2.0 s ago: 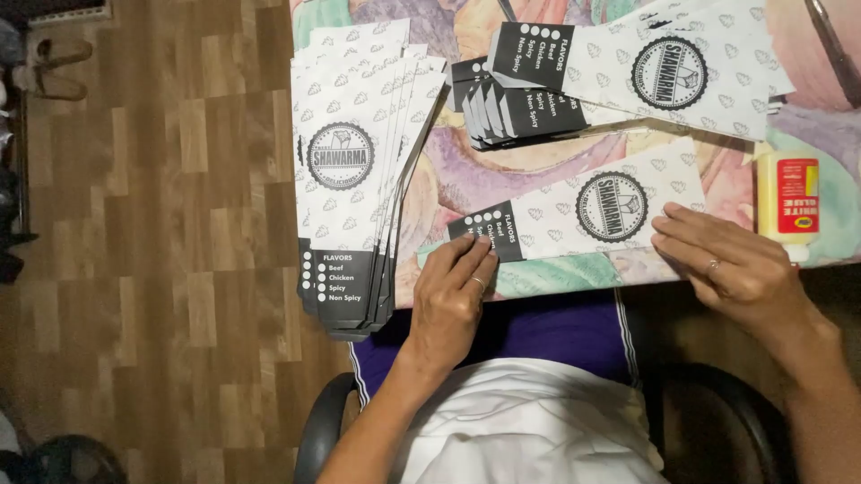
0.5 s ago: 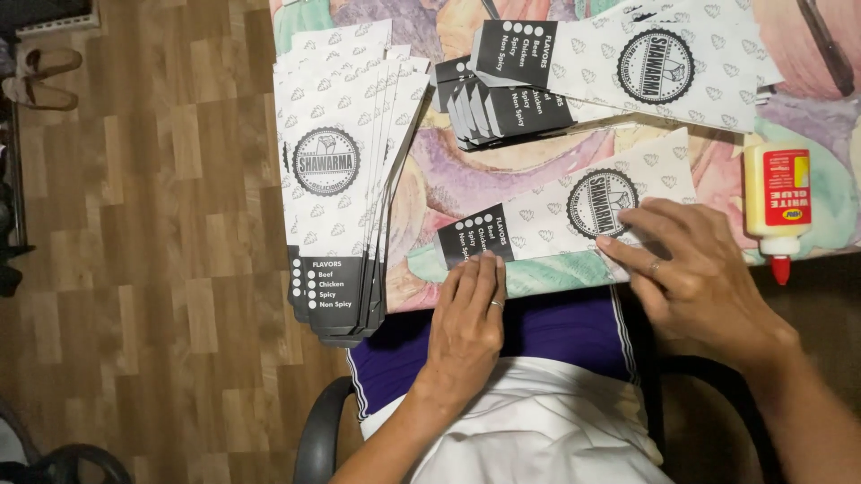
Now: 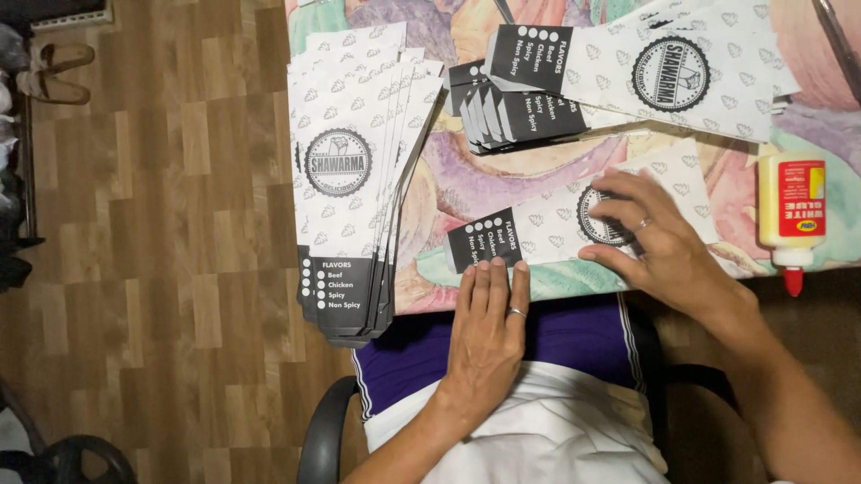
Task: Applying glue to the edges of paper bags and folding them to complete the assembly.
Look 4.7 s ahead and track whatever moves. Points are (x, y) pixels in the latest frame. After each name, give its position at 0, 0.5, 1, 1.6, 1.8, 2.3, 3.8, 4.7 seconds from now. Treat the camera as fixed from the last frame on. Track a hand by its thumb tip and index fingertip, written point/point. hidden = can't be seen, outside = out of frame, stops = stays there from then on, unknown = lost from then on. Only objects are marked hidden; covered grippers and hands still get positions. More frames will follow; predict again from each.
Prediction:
black-and-white shawarma paper bag: (581, 219) (579, 219) (581, 218) (584, 218) (584, 218) (592, 256) (340, 174) (340, 174)
black-and-white shawarma paper bag: (636, 70) (636, 70) (636, 70) (636, 70) (636, 70) (636, 70) (590, 225) (597, 217)
left hand: (499, 305)/(521, 267) (566, 236)/(562, 193) (455, 271)/(439, 228) (517, 278)/(537, 225) (570, 292)/(547, 228) (504, 299)/(499, 256) (489, 276)/(480, 260) (497, 284)/(485, 263)
right hand: (584, 256)/(591, 212) (592, 255)/(587, 183) (603, 256)/(617, 163) (530, 339)/(552, 252) (599, 316)/(663, 231) (704, 139)/(705, 109) (548, 258)/(543, 255) (549, 218)/(554, 217)

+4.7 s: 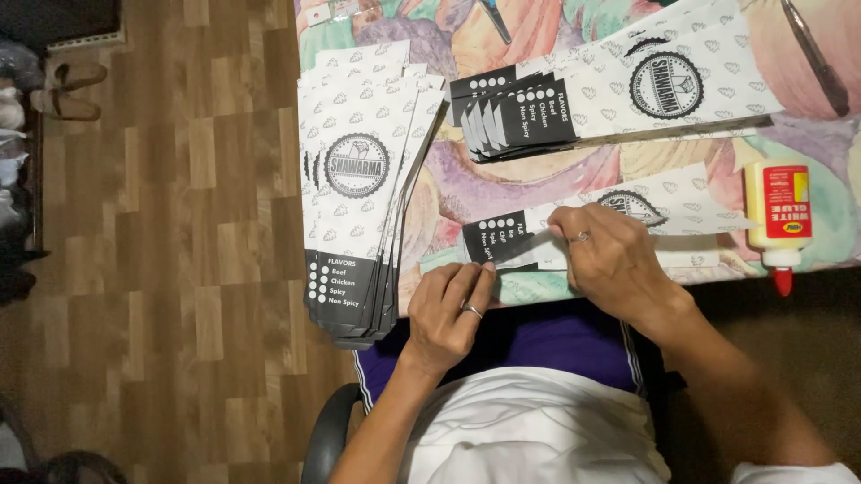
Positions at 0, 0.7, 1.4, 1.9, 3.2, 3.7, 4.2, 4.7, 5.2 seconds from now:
left hand: (504, 288)/(492, 268) (496, 267)/(497, 256) (501, 264)/(496, 261) (487, 253)/(485, 257) (474, 259)/(468, 256) (477, 261)/(477, 255) (480, 248)/(471, 246) (485, 262)/(476, 263) (485, 254)/(473, 262)
right hand: (553, 224)/(558, 223) (560, 204)/(559, 208) (546, 303)/(534, 285) (553, 275)/(525, 266) (546, 269)/(488, 256) (523, 271)/(524, 257) (534, 248)/(533, 250) (534, 258)/(536, 260) (535, 253)/(538, 246)

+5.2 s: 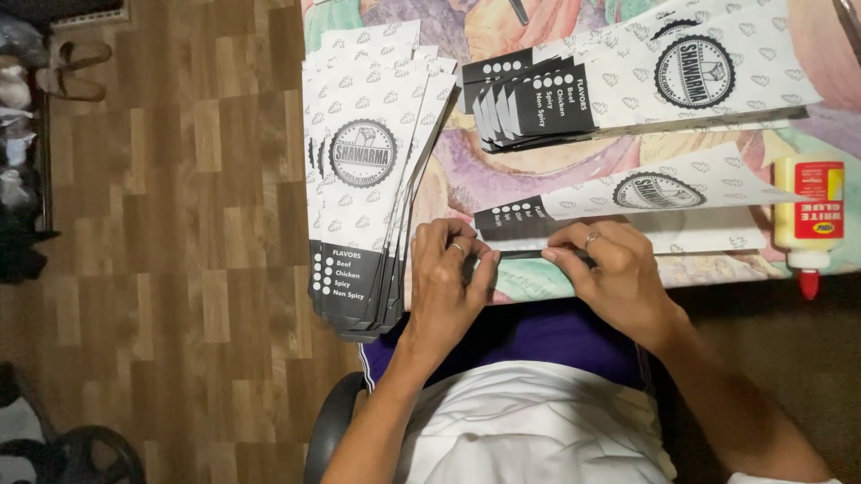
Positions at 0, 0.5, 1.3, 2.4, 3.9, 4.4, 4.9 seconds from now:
black-and-white shawarma paper bag: (623, 210) (626, 207) (626, 211) (609, 219) (606, 215) stops
left hand: (495, 252)/(482, 260) (494, 244)/(479, 243) (470, 248)/(475, 244) (513, 262)/(520, 254) (525, 281)/(549, 249) (519, 282)/(547, 249) (519, 249)/(524, 242)
right hand: (546, 251)/(550, 244) (559, 252)/(560, 242) (680, 241)/(690, 244) (717, 263)/(685, 248) (648, 268)/(649, 247) (632, 262)/(621, 243) (618, 254)/(622, 242)

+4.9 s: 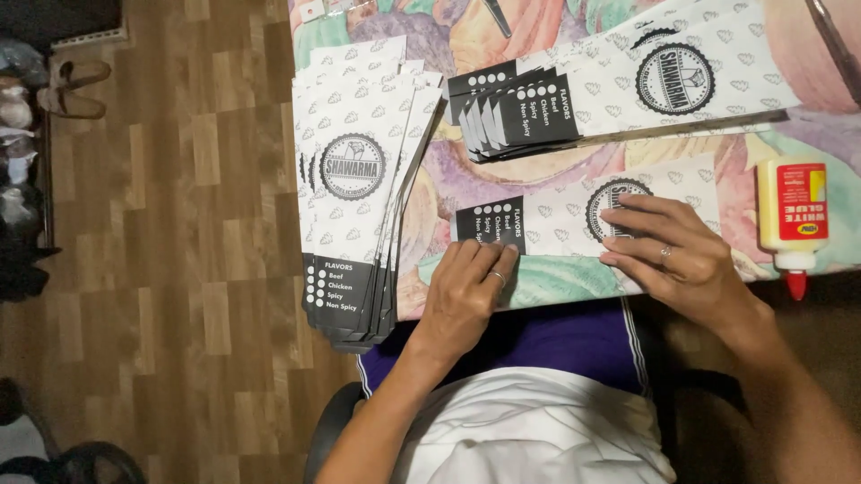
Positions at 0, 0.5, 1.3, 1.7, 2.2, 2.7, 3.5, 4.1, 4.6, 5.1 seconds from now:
white glue bottle with red cap: (792, 215) (792, 215) (792, 215) (792, 215) (792, 215) (792, 215) (792, 215) (807, 224) (824, 280) (821, 271)
left hand: (508, 255)/(512, 248) (525, 258)/(531, 255) (533, 229)/(518, 194) (460, 246)/(444, 208) (471, 260)/(484, 236) (551, 242)/(519, 190) (538, 249)/(495, 197) (534, 252)/(542, 234) (525, 207)/(517, 209) (525, 201)/(513, 206)
right hand: (605, 258)/(608, 245) (607, 258)/(605, 190) (610, 262)/(606, 189) (609, 262)/(607, 186) (611, 261)/(606, 186) (623, 232)/(619, 181) (672, 301)/(708, 256) (783, 229)/(816, 219) (792, 278)/(856, 268) (793, 267)/outside

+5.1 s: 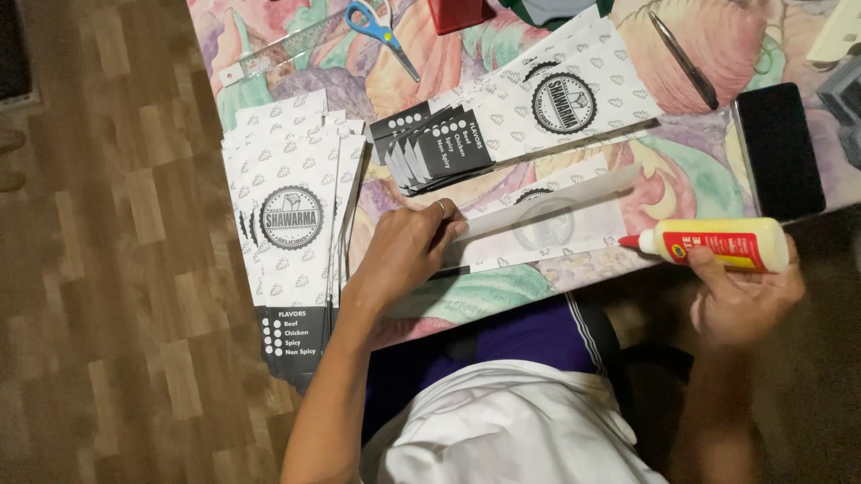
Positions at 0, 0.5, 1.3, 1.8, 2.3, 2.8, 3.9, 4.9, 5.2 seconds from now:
white glue bottle with red cap: (713, 245) (604, 254) (595, 242) (538, 299) (619, 285) (685, 211) (689, 206) (695, 209) (778, 219)
black-and-white shawarma paper bag: (519, 233) (520, 223) (519, 223) (519, 227) (515, 229) (498, 250) (283, 239) stops
black-and-white shawarma paper bag: (540, 116) (540, 116) (540, 116) (540, 116) (540, 116) (540, 116) (507, 238) (506, 234) (507, 231)
left hand: (460, 223)/(451, 228) (456, 215)/(445, 226) (475, 255)/(467, 235) (467, 289)/(482, 267) (455, 299)/(471, 265) (490, 310)/(466, 268) (449, 277)/(448, 262) (470, 270)/(472, 256) (475, 266)/(485, 248)
right hand: (694, 244)/(754, 229) (588, 259)/(629, 227) (602, 253)/(628, 223) (548, 296)/(534, 250) (632, 279)/(612, 237) (674, 213)/(705, 186) (517, 275)/(524, 247) (677, 239)/(720, 189) (749, 218)/(772, 230)

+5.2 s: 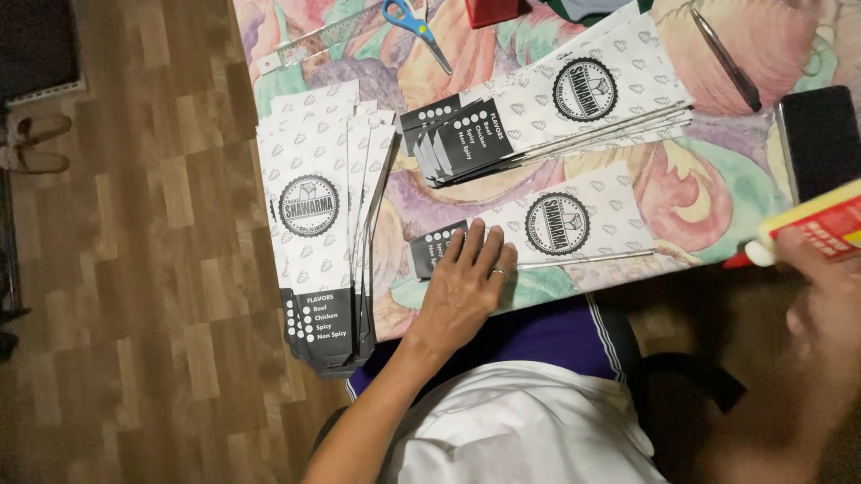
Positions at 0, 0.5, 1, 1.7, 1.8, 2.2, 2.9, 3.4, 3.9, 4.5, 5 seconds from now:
white glue bottle with red cap: (818, 230) (810, 252) (797, 250) (720, 241) (722, 240) (724, 239) (509, 269) (712, 207) stops
left hand: (497, 263)/(508, 246) (503, 269)/(509, 253) (503, 266)/(508, 246) (510, 226)/(493, 232) (504, 219)/(493, 227) (507, 216)/(485, 223) (505, 207)/(491, 214) (478, 253)/(479, 245) (448, 293)/(448, 276) (457, 290)/(449, 274) (455, 287)/(451, 272)
right hand: (786, 228)/(810, 242) (844, 259)/(846, 247) (811, 253)/(845, 250) (709, 241)/(758, 228) (712, 239)/(759, 229) (716, 236)/(757, 232) (507, 282)/(531, 265) (720, 191)/(734, 185) (621, 251)/(607, 244) stops

